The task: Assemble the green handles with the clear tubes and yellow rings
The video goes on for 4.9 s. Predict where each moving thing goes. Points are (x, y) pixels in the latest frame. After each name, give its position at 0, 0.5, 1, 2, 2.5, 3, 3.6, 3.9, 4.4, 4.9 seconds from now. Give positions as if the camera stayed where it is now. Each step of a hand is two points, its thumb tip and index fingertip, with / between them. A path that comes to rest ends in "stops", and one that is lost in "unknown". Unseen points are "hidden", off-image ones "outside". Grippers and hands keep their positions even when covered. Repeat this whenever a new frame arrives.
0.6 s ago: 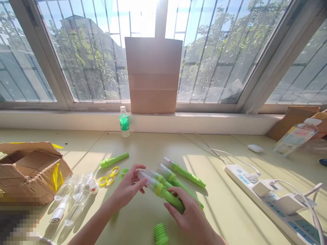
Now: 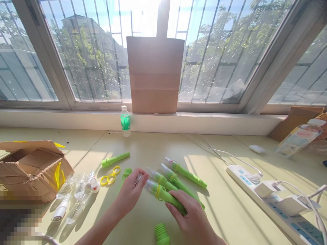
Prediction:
green handle with yellow ring and white tip: (172, 200) (173, 198) (172, 200) (167, 203) (169, 212) (170, 207) (171, 201) (169, 207) (170, 202) (170, 199)
clear plastic tube: (146, 183) (148, 181) (146, 185) (144, 195) (147, 199) (151, 197) (152, 188) (149, 185) (153, 191) (153, 193)
left hand: (147, 175)/(148, 177) (148, 176)/(142, 167) (146, 174)/(145, 178) (147, 173)/(144, 189) (148, 179)/(148, 184) (153, 176)/(154, 179) (150, 167)/(149, 178) (154, 179)/(152, 183) (152, 170)/(149, 183) (156, 182)/(152, 186)
right hand: (169, 203)/(167, 198) (170, 202)/(167, 196) (169, 204)/(166, 197) (169, 209)/(163, 198) (166, 212)/(163, 211) unknown

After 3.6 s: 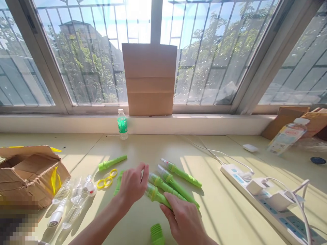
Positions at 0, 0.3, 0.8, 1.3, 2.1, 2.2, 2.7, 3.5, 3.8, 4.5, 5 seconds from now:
green handle with yellow ring and white tip: (163, 200) (161, 206) (162, 201) (162, 197) (162, 192) stops
clear plastic tube: (148, 189) (144, 186) (149, 192) (149, 194) (148, 180) stops
green threaded handle: (157, 235) (157, 235) (157, 235) (157, 235) (157, 235) (157, 240) (160, 235) (164, 211) stops
yellow ring: (113, 173) (113, 173) (113, 173) (113, 173) (115, 171) (115, 170) (115, 169) (143, 177) (148, 185) (145, 192) (147, 191)
green threaded handle: (118, 185) (118, 185) (118, 185) (118, 185) (118, 185) (118, 185) (119, 195) (121, 211) hidden hidden hidden
left hand: (146, 169)/(145, 179) (150, 180)/(147, 184) (147, 172)/(144, 185) (151, 183)/(148, 187) (110, 174)/(114, 176) (108, 176)/(113, 177) (114, 173)/(115, 178) (144, 185)/(144, 188) (147, 187)/(150, 192) (148, 189)/(151, 192) (151, 191)/(151, 192)
right hand: (164, 205)/(163, 208) (161, 205)/(163, 215) (162, 205)/(167, 215) unknown

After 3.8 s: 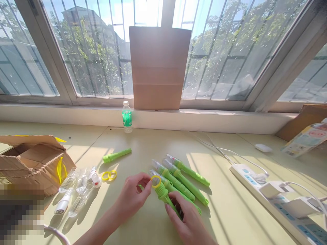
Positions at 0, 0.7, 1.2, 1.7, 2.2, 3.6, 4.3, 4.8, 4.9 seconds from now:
yellow ring: (155, 181) (151, 188) (155, 188) (153, 189) (154, 189) (156, 187) stops
left hand: (154, 183)/(156, 188) (154, 185)/(157, 188) (158, 187)/(157, 188) (159, 195)/(154, 191) (160, 194)/(153, 191) (163, 200)/(152, 192) stops
right hand: (167, 206)/(167, 206) (168, 208)/(164, 202) (168, 207)/(164, 199) (166, 208)/(165, 199) (166, 207)/(165, 199) (169, 206)/(164, 193) (168, 205)/(163, 197) (166, 208)/(166, 196) (166, 209)/(168, 201)

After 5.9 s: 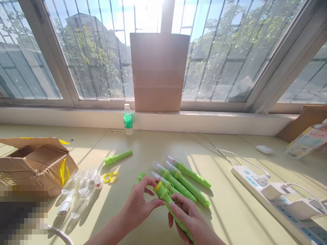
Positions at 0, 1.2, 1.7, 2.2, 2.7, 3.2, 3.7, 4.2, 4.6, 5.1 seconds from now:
right hand: (167, 201)/(167, 207) (164, 207)/(169, 206) (169, 199)/(168, 208) (165, 203)/(169, 209) (169, 199)/(167, 214) (165, 208)/(167, 206) (168, 202)/(166, 207) (164, 210)/(169, 211) (167, 201)/(166, 213) (169, 200)/(167, 210)

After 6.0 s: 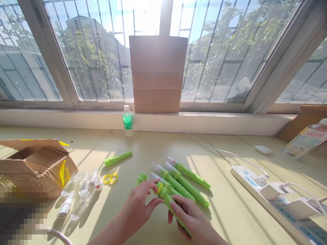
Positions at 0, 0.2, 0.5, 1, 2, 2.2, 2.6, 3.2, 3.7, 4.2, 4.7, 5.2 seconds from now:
left hand: (158, 199)/(156, 195) (162, 206)/(158, 195) (157, 198)/(157, 198) (159, 198)/(157, 198) (158, 197)/(157, 197) (158, 196)/(158, 195) (159, 202)/(159, 195) (157, 196)/(159, 197) stops
right hand: (168, 200)/(168, 211) (164, 205)/(167, 206) (166, 202)/(168, 209) (162, 208)/(168, 206) (166, 204)/(167, 207) (168, 201)/(169, 215) (166, 205)/(168, 205) (164, 207)/(168, 206) (164, 205)/(169, 211) (169, 199)/(170, 213) (168, 203)/(168, 208) (167, 201)/(169, 205)

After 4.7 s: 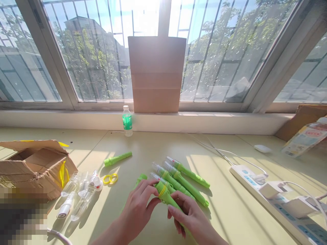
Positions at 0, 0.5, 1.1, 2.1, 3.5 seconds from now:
left hand: (157, 196)/(158, 198) (158, 196)/(159, 197) (157, 198)/(158, 200) (160, 198)/(158, 199) (145, 187)/(151, 166)

